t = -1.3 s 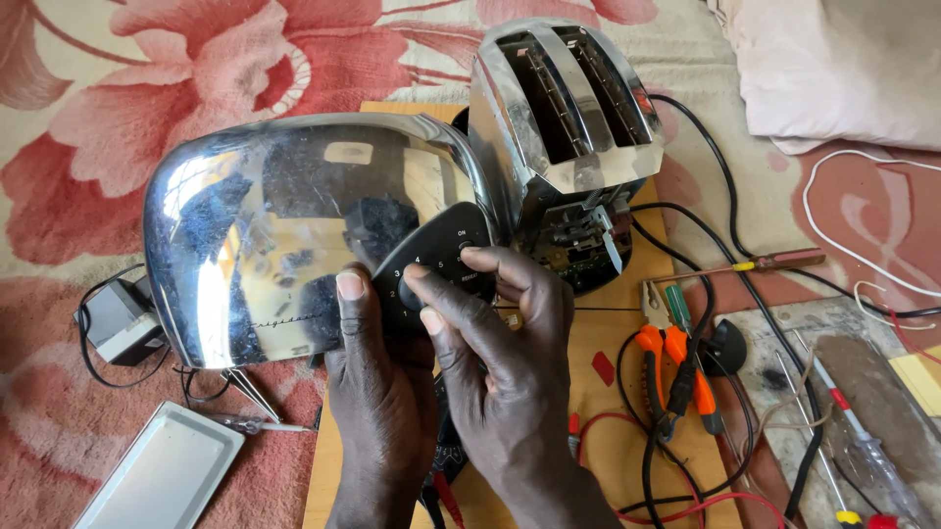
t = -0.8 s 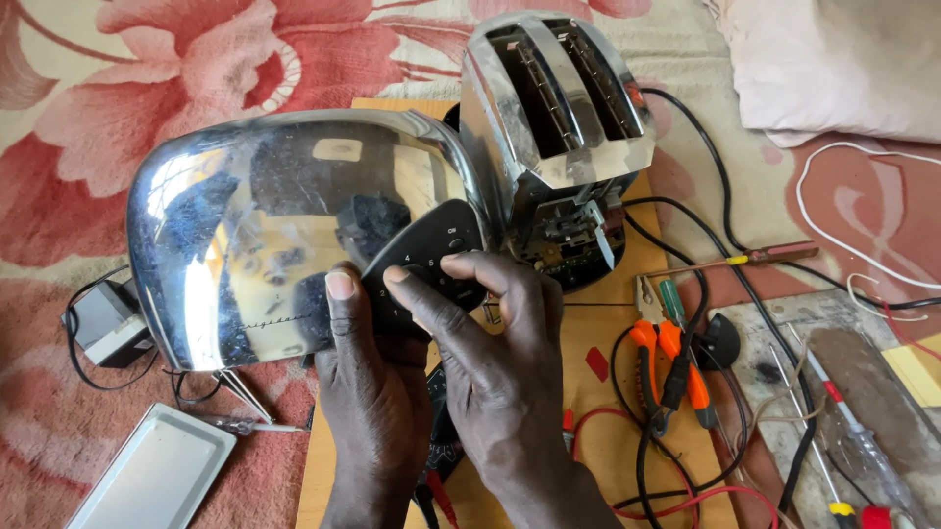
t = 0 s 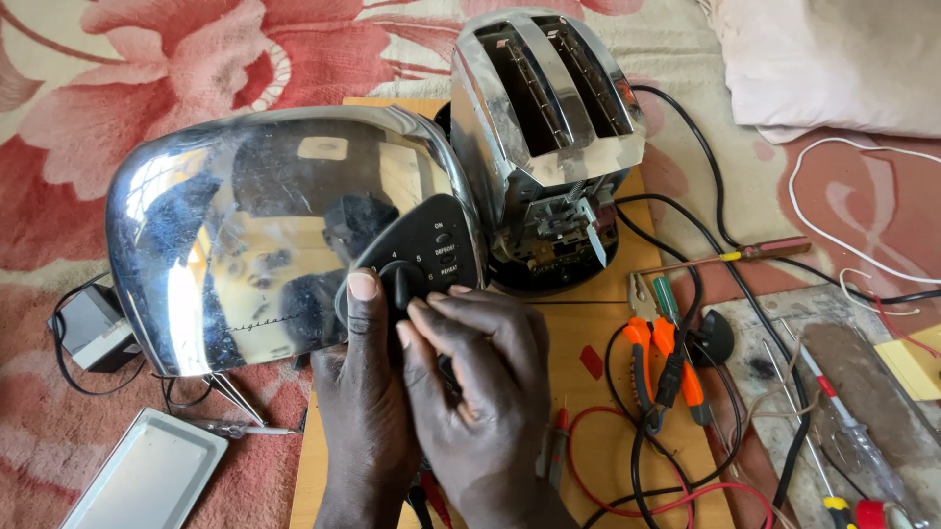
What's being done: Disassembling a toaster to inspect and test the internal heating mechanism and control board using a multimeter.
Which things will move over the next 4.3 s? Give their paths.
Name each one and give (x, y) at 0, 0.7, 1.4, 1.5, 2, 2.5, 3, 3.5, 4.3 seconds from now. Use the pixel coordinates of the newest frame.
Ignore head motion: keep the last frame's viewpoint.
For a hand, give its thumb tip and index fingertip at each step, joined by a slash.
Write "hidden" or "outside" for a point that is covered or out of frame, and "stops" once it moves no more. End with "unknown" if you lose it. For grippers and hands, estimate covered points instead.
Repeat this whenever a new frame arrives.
chrome toaster outer shell with black control panel: (288, 235) (280, 227) (286, 224) (283, 224) (285, 208) (282, 191) (310, 179) (291, 182) (281, 192)
left hand: (359, 279)/(410, 279) (353, 267)/(400, 242) (353, 262)/(379, 219) (351, 262)/(373, 218) (339, 253)/(374, 222) (297, 238)/(355, 234) (292, 225)/(328, 204) (328, 230)/(327, 190) (457, 270)/(459, 255)
right hand: (409, 322)/(415, 303) (492, 321)/(491, 306) (504, 312)/(502, 287) (475, 321)/(472, 299) (438, 330)/(432, 327) (447, 338)/(453, 285) (449, 337)/(474, 275) (441, 324)/(463, 254) (516, 310)/(505, 291)

